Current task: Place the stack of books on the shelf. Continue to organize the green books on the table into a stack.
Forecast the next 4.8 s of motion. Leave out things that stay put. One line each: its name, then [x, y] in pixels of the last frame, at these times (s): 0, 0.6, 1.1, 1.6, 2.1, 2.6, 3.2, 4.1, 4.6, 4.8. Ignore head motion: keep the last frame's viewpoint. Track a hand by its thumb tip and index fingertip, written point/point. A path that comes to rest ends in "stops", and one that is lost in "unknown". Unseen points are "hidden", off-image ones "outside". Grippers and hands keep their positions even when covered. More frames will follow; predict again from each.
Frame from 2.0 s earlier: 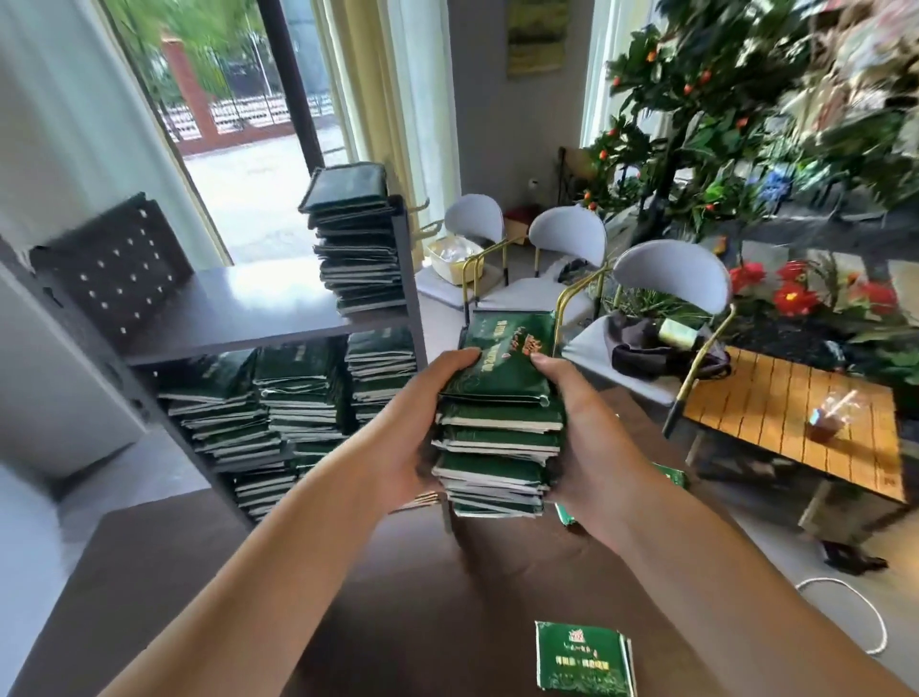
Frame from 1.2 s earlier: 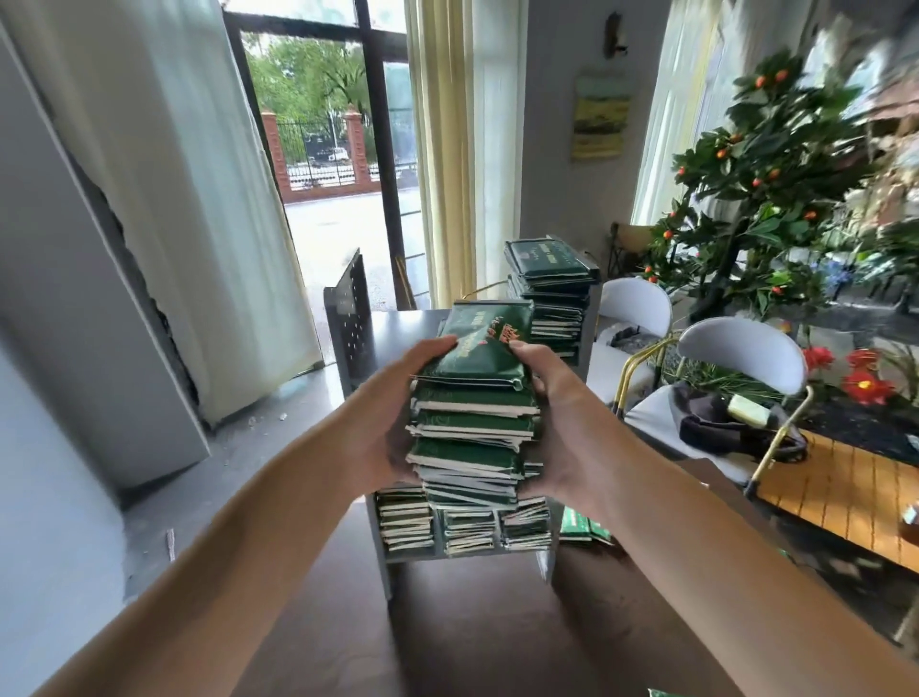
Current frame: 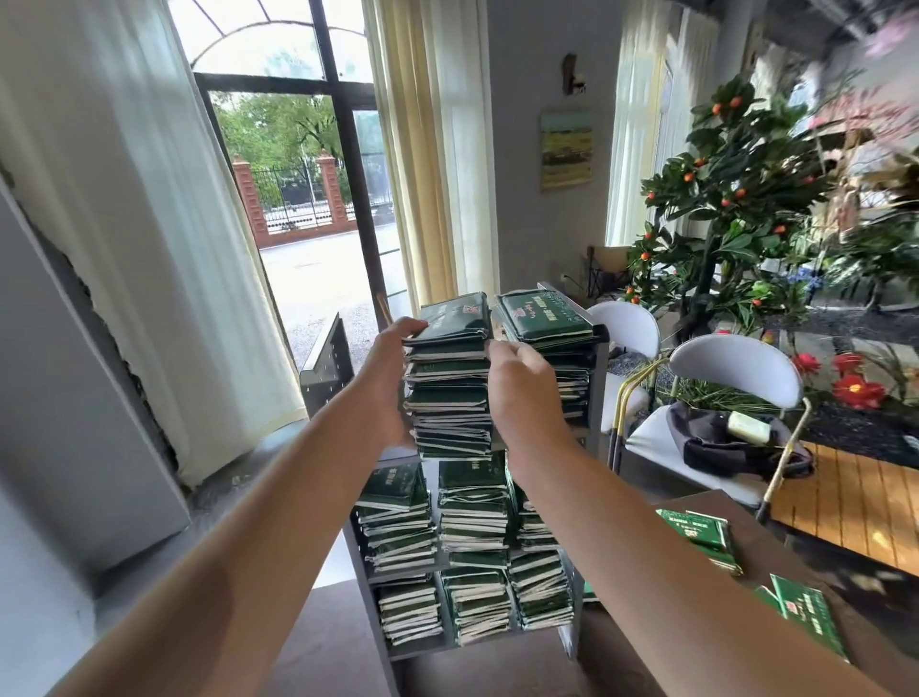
tall stack of green booklets: [451, 378] [470, 370] [474, 369] [472, 369] [471, 366] [471, 366] hidden hidden hidden hidden
left hand: [435, 330]/[458, 371] [447, 322]/[465, 362] [454, 318]/[460, 357] [440, 310]/[440, 338] [412, 396]/[424, 401] [516, 603]/[527, 617] outside outside outside outside
right hand: [493, 344]/[476, 350] [524, 359]/[507, 366] [528, 380]/[517, 359] [526, 381]/[517, 370] [527, 435]/[511, 416] [571, 583]/[563, 584] outside outside outside outside

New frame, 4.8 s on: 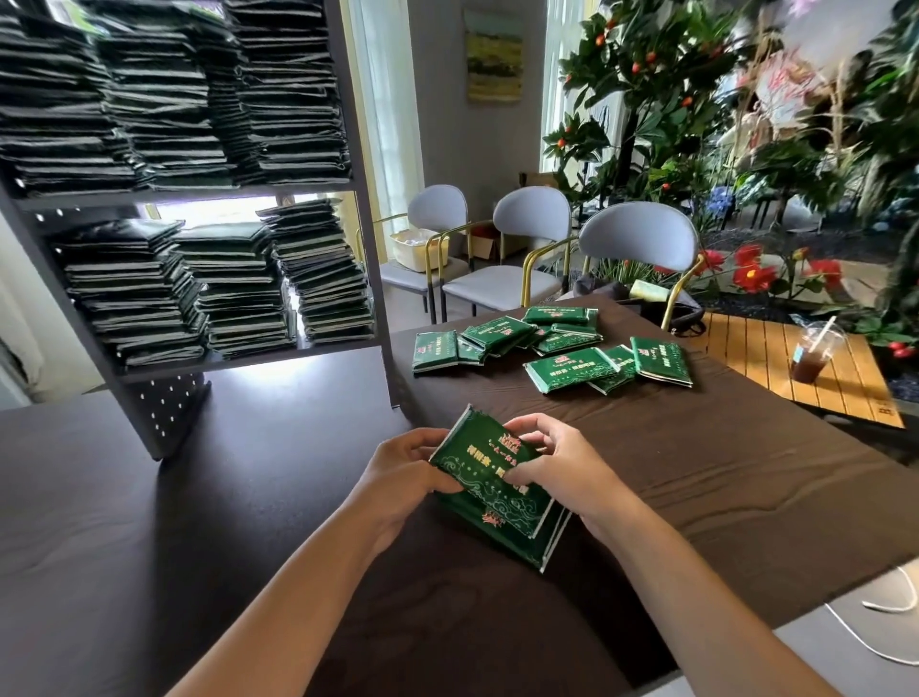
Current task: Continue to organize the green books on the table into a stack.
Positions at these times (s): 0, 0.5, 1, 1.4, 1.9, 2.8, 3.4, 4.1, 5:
small stack of green booklets: [501, 486] [441, 445] [417, 453] [421, 466] [423, 468] [415, 464] stops
green booklet: [570, 369] [570, 369] [570, 369] [566, 367] [517, 398] [448, 414] [419, 453] stops
green booklet: [435, 351] [435, 351] [435, 351] [435, 351] [435, 351] [435, 351] [435, 351] [430, 349] [446, 398]
left hand: [457, 495]/[464, 448] [407, 413]/[417, 418] [413, 439]/[377, 397] [421, 449]/[382, 393] [422, 449]/[385, 393] [386, 416]/[410, 415] [387, 426]/[385, 402] [400, 431]/[396, 401] [399, 430]/[393, 399]
right hand: [510, 482]/[501, 439] [447, 454]/[442, 423] [428, 431]/[423, 445] [517, 389]/[531, 361] [490, 420]/[499, 400] [451, 426]/[432, 406] [417, 428]/[421, 372] [444, 381]/[433, 352] [464, 413]/[467, 411]

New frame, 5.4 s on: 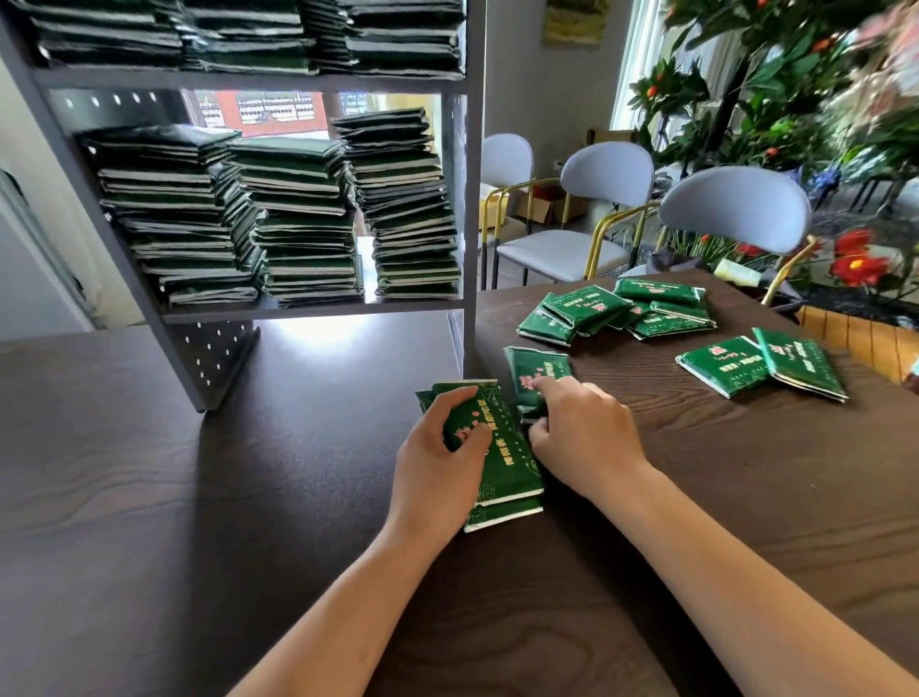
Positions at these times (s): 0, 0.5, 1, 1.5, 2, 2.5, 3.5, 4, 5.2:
green booklet: [537, 379] [551, 386] [539, 391] [491, 422] [497, 421] [502, 421] [495, 430] [498, 447] hidden
green booklet: [586, 306] [586, 306] [586, 306] [586, 306] [589, 305] [586, 306] [580, 388] [528, 399] [510, 420]
green booklet: [546, 326] [546, 326] [546, 326] [546, 326] [546, 326] [540, 319] [539, 391] [546, 376] hidden
left hand: [483, 420]/[481, 384] [486, 423]/[485, 389] [483, 406]/[482, 389] [477, 410]/[438, 358] [475, 406]/[495, 381] [479, 409]/[497, 382] [494, 419]/[499, 408] [477, 388]/[503, 399] [492, 395]/[504, 407]
right hand: [540, 415]/[534, 379] [519, 412]/[541, 387] [575, 403]/[552, 387] [552, 449]/[513, 419] [544, 345]/[536, 317] [531, 344]/[540, 323] [558, 425]/[558, 383] [533, 421]/[519, 410] [523, 395]/[520, 378]

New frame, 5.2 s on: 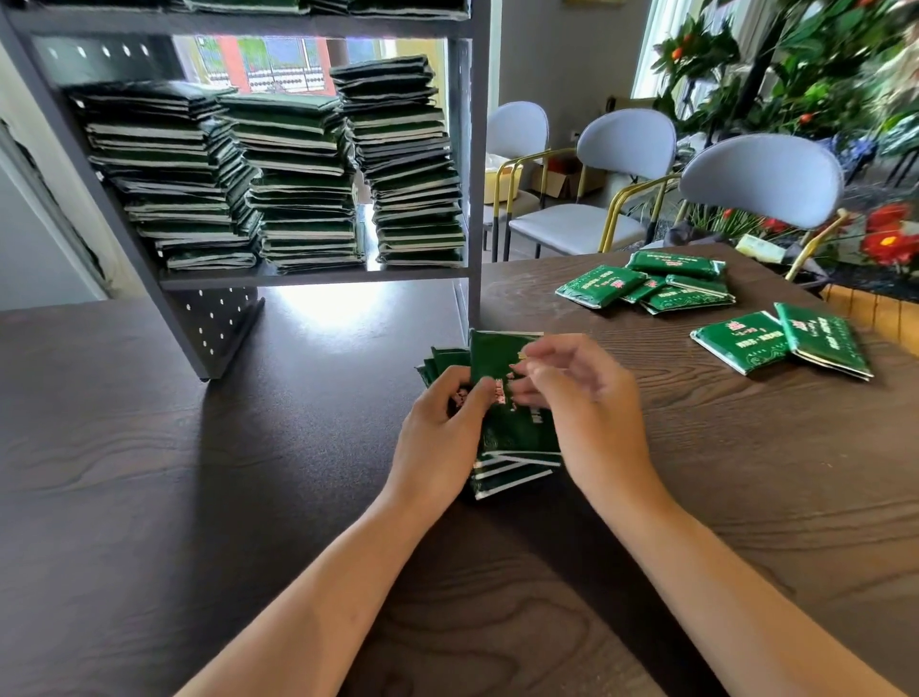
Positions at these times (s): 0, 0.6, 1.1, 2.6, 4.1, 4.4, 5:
small stack of green booklets: [503, 446] [499, 426] [500, 427] [508, 391] [668, 420] [660, 418] [560, 421]
green booklet: [514, 394] [495, 396] [497, 399] hidden hidden hidden hidden
green booklet: hidden [555, 365] [563, 364] [518, 403] hidden hidden hidden
green booklet: [823, 339] [823, 339] [823, 339] [823, 339] [823, 339] [822, 332] [685, 371]
green booklet: [741, 341] [741, 341] [741, 341] [741, 341] [741, 334] [738, 335] [629, 397]
left hand: [495, 366]/[508, 379] [473, 373]/[453, 312] [494, 391]/[488, 341] [503, 439]/[441, 307] [672, 403]/[609, 349] [658, 401]/[602, 347] [555, 407]/[512, 352]
right hand: [527, 366]/[524, 348] [541, 374]/[541, 340] [578, 383]/[562, 352] [531, 441]/[498, 344] [723, 330]/[723, 317] [723, 350]/[734, 324] [619, 451]/[606, 395]

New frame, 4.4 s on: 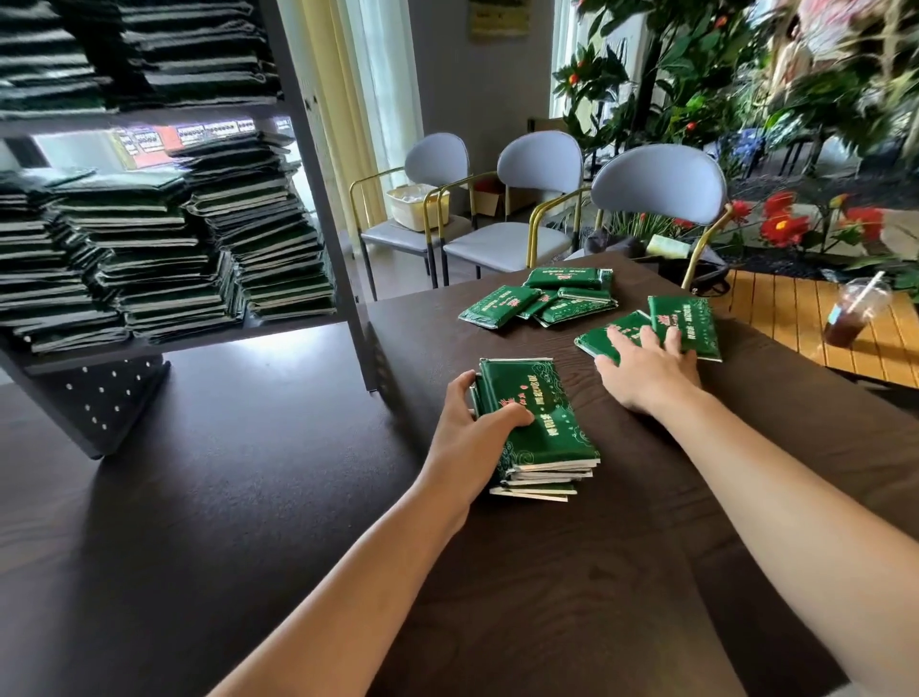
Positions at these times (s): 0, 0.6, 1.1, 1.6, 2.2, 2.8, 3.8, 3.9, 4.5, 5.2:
small stack of green booklets: [536, 428] [442, 446] [397, 480] [392, 483] [378, 504] [384, 491] [372, 484] [367, 489] [382, 484] [401, 486]
green booklet: [686, 325] [556, 381] [485, 430] [460, 408] [377, 458] [382, 461] [367, 461] [348, 461] hidden hidden
green booklet: [615, 338] [508, 413] [473, 488] [473, 488] [470, 471] [467, 453] [428, 438] [403, 447] [403, 452] [408, 510]
left hand: [527, 413]/[483, 368] [431, 434]/[393, 387] [383, 452]/[363, 412] [379, 463]/[348, 410] [329, 434]/[358, 411] [361, 456]/[335, 407] [355, 452]/[341, 409] [351, 448]/[344, 410] [352, 451]/[337, 406] [397, 557]/[342, 406]
right hand: [603, 353]/[614, 327] [501, 465]/[490, 413] [487, 470]/[466, 419] [477, 434]/[464, 400] [407, 497]/[383, 472] [448, 488]/[436, 429] [423, 455]/[416, 431] [397, 472]/[388, 447] [419, 469]/[424, 391] [428, 540]/[422, 390]

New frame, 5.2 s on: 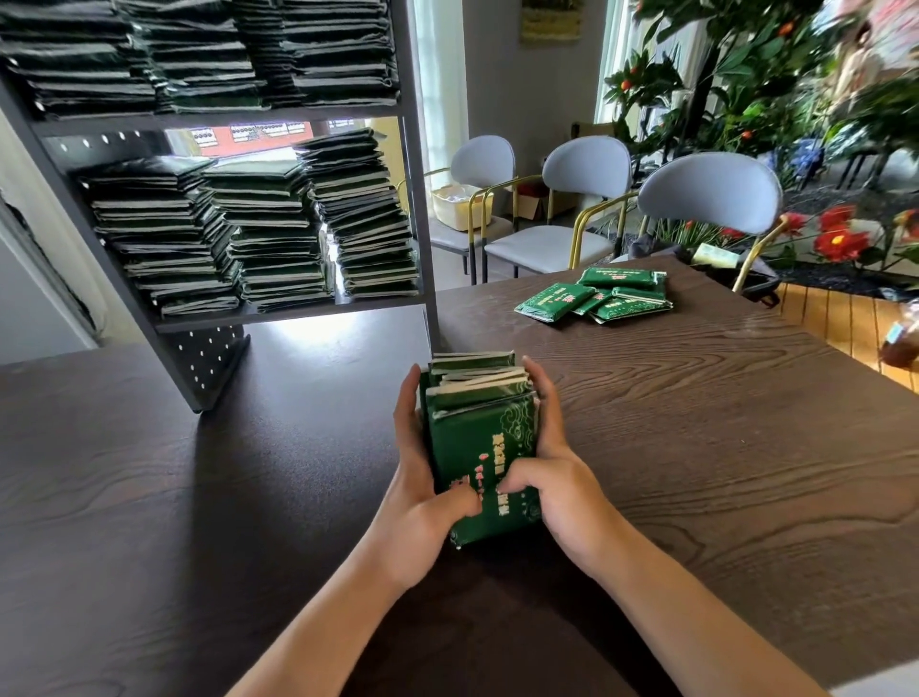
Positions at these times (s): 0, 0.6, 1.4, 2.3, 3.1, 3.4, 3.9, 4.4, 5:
small stack of green booklets: [481, 448] [491, 448] [555, 376] [506, 418] [372, 488] [366, 484] [351, 486] [359, 484] [365, 494]
green booklet: [485, 471] [493, 452] [558, 364] [506, 401] [373, 469] [365, 464] [350, 464] [358, 462] hidden
green booklet: [554, 302] [554, 302] [547, 300] [544, 359] [417, 608] stops
green booklet: [622, 279] [622, 279] [622, 274] [593, 327] [460, 437] [445, 433] [423, 430] [426, 385] [362, 441]
small pile of green booklets: [629, 306] [629, 306] [647, 297] [635, 362] [565, 484] [557, 471] [545, 467] stops
left hand: [476, 510]/[430, 375] [498, 475]/[447, 374] [558, 363]/[515, 333] [503, 406]/[473, 377] [363, 473]/[352, 433] [357, 465]/[345, 434] [337, 456]/[320, 414] [347, 455]/[327, 417] [327, 425]/[348, 413]
right hand: [505, 497]/[501, 366] [508, 455]/[506, 368] [565, 284]/[586, 266] [529, 367]/[548, 341] [445, 474]/[463, 413] [419, 468]/[465, 401] [408, 451]/[438, 393] [446, 400]/[437, 357] [369, 446]/[366, 391]

